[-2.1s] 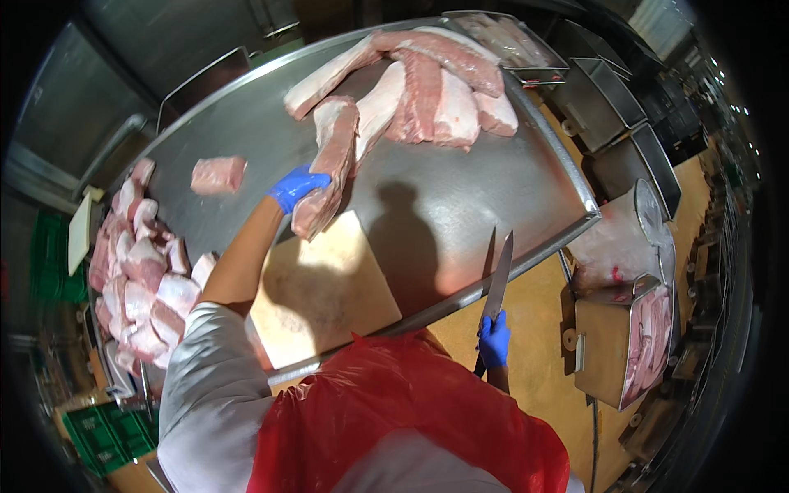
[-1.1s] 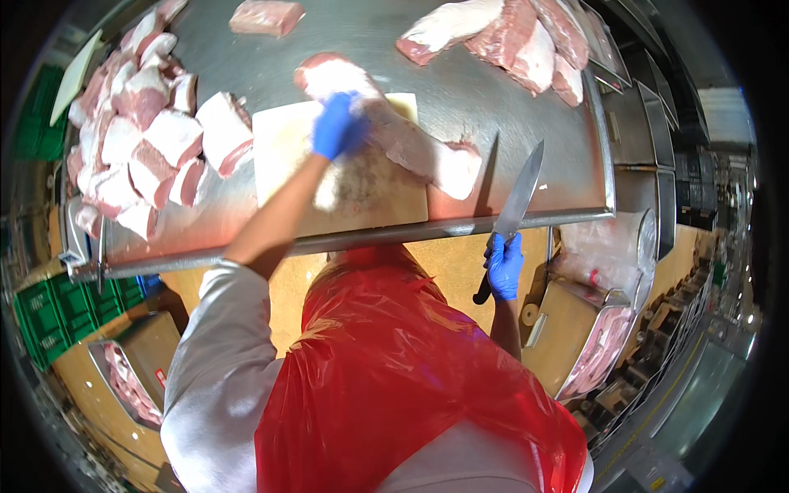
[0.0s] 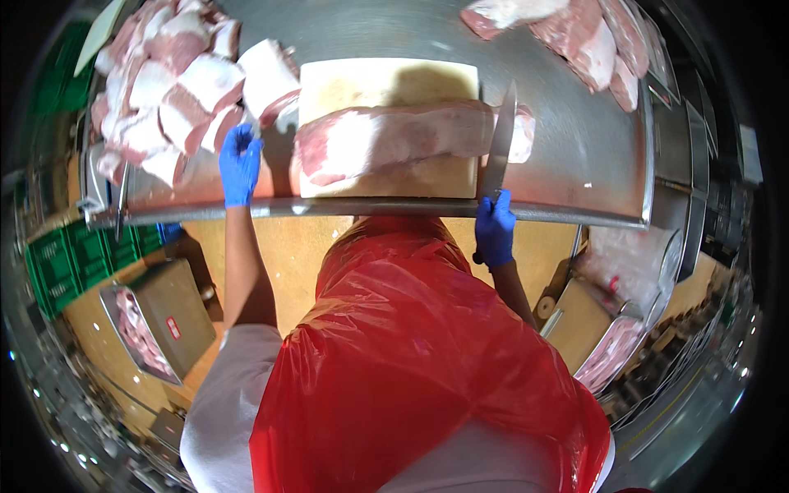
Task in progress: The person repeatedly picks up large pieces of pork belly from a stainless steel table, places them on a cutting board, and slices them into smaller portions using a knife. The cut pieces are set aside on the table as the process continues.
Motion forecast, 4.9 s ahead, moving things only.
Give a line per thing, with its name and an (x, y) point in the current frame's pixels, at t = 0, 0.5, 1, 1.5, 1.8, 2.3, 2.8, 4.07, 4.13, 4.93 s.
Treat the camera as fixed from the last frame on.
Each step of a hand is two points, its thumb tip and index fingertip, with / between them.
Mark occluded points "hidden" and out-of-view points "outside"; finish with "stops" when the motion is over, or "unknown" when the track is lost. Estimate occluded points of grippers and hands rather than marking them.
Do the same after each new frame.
large knife with black handle: (498, 160) (398, 137) (404, 177) (404, 195) (469, 198) (474, 173) (458, 131) (519, 185) (525, 190) (529, 179)
long pork slab: (413, 136) (415, 134) (419, 136) (457, 132) (457, 132) (456, 131) (488, 128) (497, 129) (503, 134) (296, 65)
cut pork chunk: hidden hidden hidden (324, 117) (231, 96) (158, 44) stops
cut pork chunk: hidden hidden hidden hidden hidden hidden (418, 120) (95, 78) stops
left hand: (260, 142)/(251, 130) (365, 167)/(352, 102) (361, 171)/(357, 108) (322, 127)/(316, 105) (198, 98)/(212, 89) (399, 123)/(391, 72) (427, 137)/(426, 99) (434, 66)/(435, 49) (478, 119)/(486, 98) (283, 81)/(300, 70)
right hand: (483, 198)/(491, 195) (403, 191)/(411, 181) (413, 223)/(418, 211) (426, 254)/(433, 244) (467, 253)/(473, 252) (480, 228)/(486, 217) (456, 166)/(459, 157) (503, 222)/(503, 224) (511, 224)/(511, 224) (519, 210)/(521, 210)

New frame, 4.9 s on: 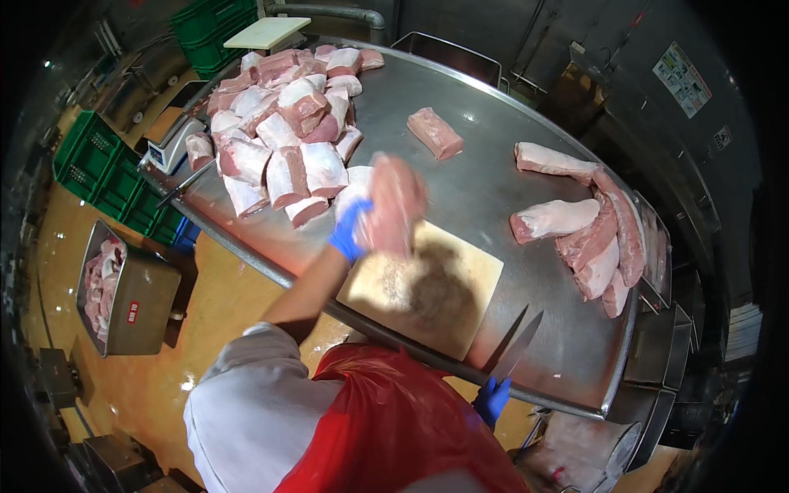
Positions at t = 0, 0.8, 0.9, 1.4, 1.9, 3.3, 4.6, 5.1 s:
large knife with black handle: (509, 357) (514, 399) (513, 412) (512, 416) (513, 401) (506, 303) (412, 296) (440, 346)
long pork slab: (555, 219) (574, 216) (575, 216) (572, 226) (521, 244) (420, 301) (448, 302) (451, 308)
cut pork chunk: hidden hidden hidden hidden hidden hidden (370, 285) (332, 167)
left hand: (374, 210)/(386, 208) (524, 239)/(527, 196) (533, 238)/(539, 195) (542, 234)/(545, 207) (453, 228)/(454, 226) (367, 255)/(359, 228) (380, 310)/(392, 263) (321, 144)/(327, 142)
right hand: (493, 379)/(494, 380) (492, 411)/(492, 415) (493, 420)/(492, 424) (493, 422)/(491, 427) (495, 411)/(495, 413) (483, 319)/(482, 319) (402, 325)/(405, 324) (416, 390)/(422, 393)

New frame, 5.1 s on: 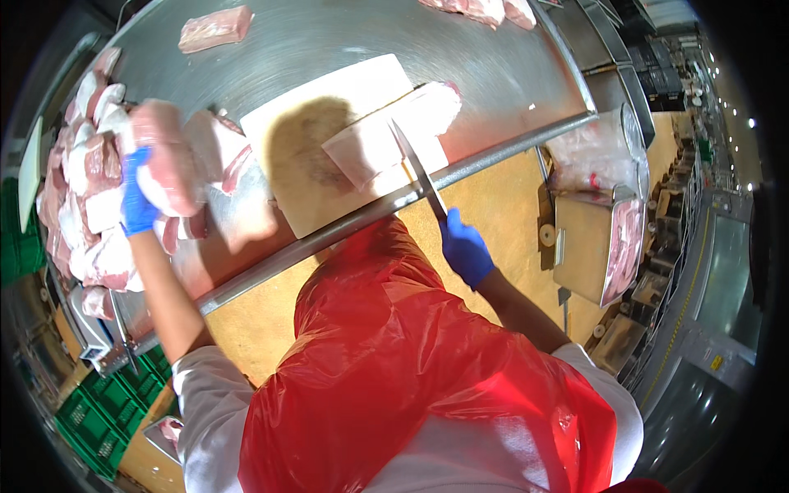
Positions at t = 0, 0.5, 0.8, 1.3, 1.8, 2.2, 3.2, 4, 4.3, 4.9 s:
large knife with black handle: (419, 173) (427, 154) (399, 130) (433, 184) (446, 130) (482, 122) (463, 127) (516, 140) (520, 144) (520, 131)
long pork slab: (392, 133) (392, 133) (397, 125) (421, 108) (421, 108) (419, 103) hidden hidden hidden hidden
cut pork chunk: hidden hidden hidden (290, 137) (49, 178) (50, 199) hidden hidden hidden hidden
left hand: (136, 159)/(140, 150) (296, 120)/(275, 82) (391, 164)/(364, 112) (307, 122)/(290, 111) (71, 151)/(73, 162) (424, 106)/(417, 84) (130, 97)/(112, 109) outside outside outside
right hand: (442, 228)/(450, 226) (451, 199)/(455, 187) (424, 162)/(420, 152) (468, 219)/(466, 212) (455, 172)/(461, 160) (477, 163)/(482, 156) (465, 160)/(472, 160) (503, 150)/(500, 152) (503, 153)/(502, 149) (508, 144)/(507, 144)

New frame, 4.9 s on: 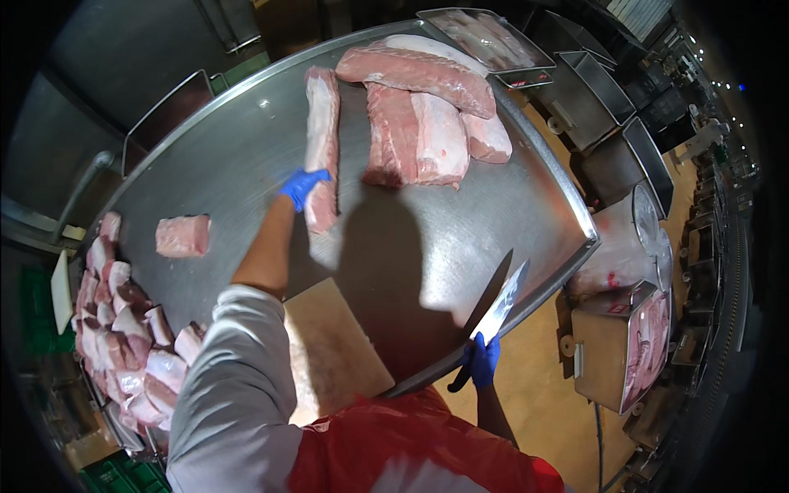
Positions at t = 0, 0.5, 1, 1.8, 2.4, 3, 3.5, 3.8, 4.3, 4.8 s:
large knife with black handle: (496, 314) (493, 312) (451, 369) (356, 378) (313, 363) (336, 385) (383, 377) (392, 374) (419, 373) (339, 378)
long narrow pork slab: (322, 148) (325, 335) (328, 364) (323, 362) (334, 351) (369, 337) (376, 334) (376, 334) (376, 319) (302, 361)
cut pork chunk: hidden hidden hidden hidden hidden (282, 377) (99, 346) (83, 345) hidden hidden
left hand: (329, 174)/(320, 173) (289, 388)/(290, 338) (274, 419)/(240, 379) (279, 410)/(240, 374) (304, 389)/(274, 349) (293, 380)/(279, 352) (112, 352)/(79, 335) (169, 316)/(155, 302) (350, 326)/(346, 311) (278, 388)/(242, 348)
right hand: (479, 334)/(480, 332) (482, 327)/(480, 324) (445, 377)/(441, 377) (361, 405)/(364, 402) (337, 406)/(338, 397) (351, 411)/(352, 403) (394, 417)/(399, 413) (394, 405)/(396, 406) (413, 405)/(417, 402) (362, 413)/(367, 413)

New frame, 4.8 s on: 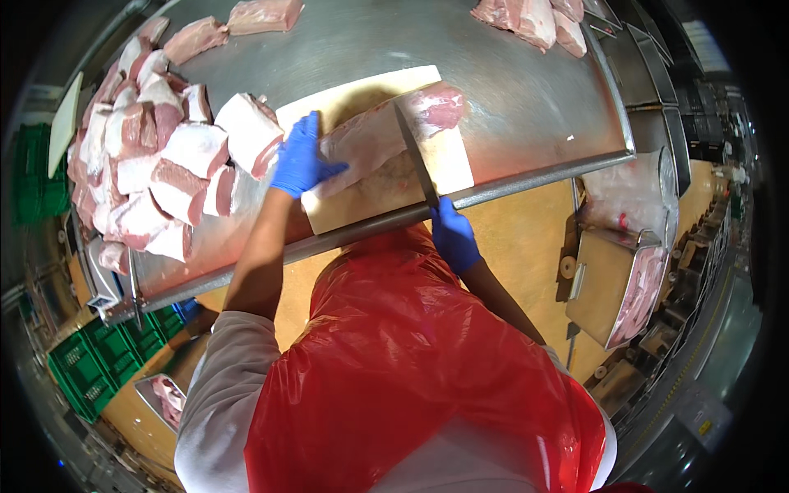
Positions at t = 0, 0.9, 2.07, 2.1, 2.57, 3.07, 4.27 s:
large knife with black handle: (418, 163) (365, 106) (445, 198) (445, 194) (454, 144) (474, 182) (554, 153)
long narrow pork slab: (385, 133) (400, 95) (407, 107) (407, 107) (419, 105) (256, 100) hidden
long pork slab: (567, 7) (567, 7) (567, 7) (567, 7) (567, 7) (567, 7) outside
cut pork chunk: hidden (343, 133) (213, 87) (190, 90) (189, 35) stops
left hand: (342, 166)/(313, 113) (346, 135)/(337, 107) (182, 91)/(190, 85) (164, 88)/(171, 88) (420, 109)/(412, 84) (233, 83)/(248, 70) outside
right hand: (433, 210)/(439, 211) (388, 139)/(391, 133) (460, 238)/(465, 232) (457, 234)/(463, 228) (455, 183)/(465, 183) (472, 216)/(478, 217) (547, 170)/(544, 169)

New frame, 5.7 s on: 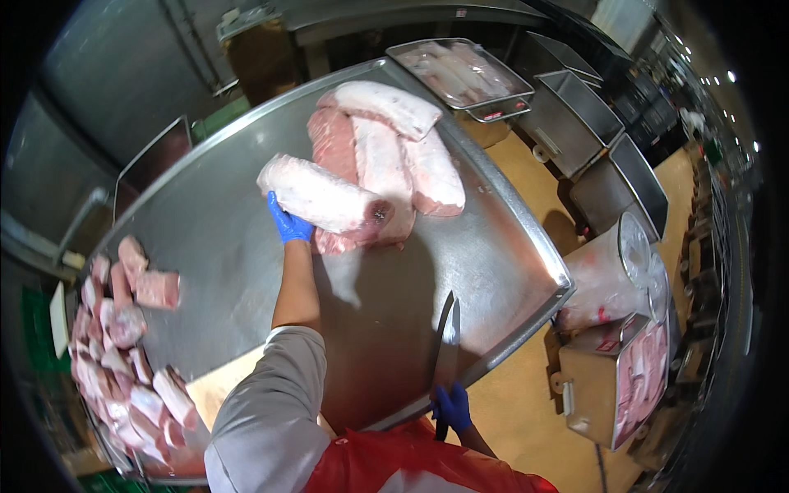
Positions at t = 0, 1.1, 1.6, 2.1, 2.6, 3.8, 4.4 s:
large knife with black handle: (448, 357) (299, 423) (246, 424) (285, 449) (256, 425) (274, 414) (343, 443)
long pork slab: (323, 197) (207, 477) (224, 456) (228, 448) (235, 437) (277, 400) (281, 395)
cut pork chunk: hidden hidden hidden hidden (216, 453) (148, 383) (148, 383)
cut pork chunk: hidden hidden hidden hidden hidden (255, 411) (203, 402)
left hand: (269, 194)/(287, 178) (215, 451)/(193, 430) (255, 454)/(215, 417) (255, 451)/(221, 419) (248, 447)/(220, 423) (277, 427)/(246, 390) (200, 400)/(197, 385)
right hand: (438, 388)/(439, 388) (314, 453)/(318, 450) (272, 454)/(270, 449) (306, 478)/(309, 475) (282, 454)/(279, 442) (294, 442)/(293, 433) (372, 473)/(376, 466)

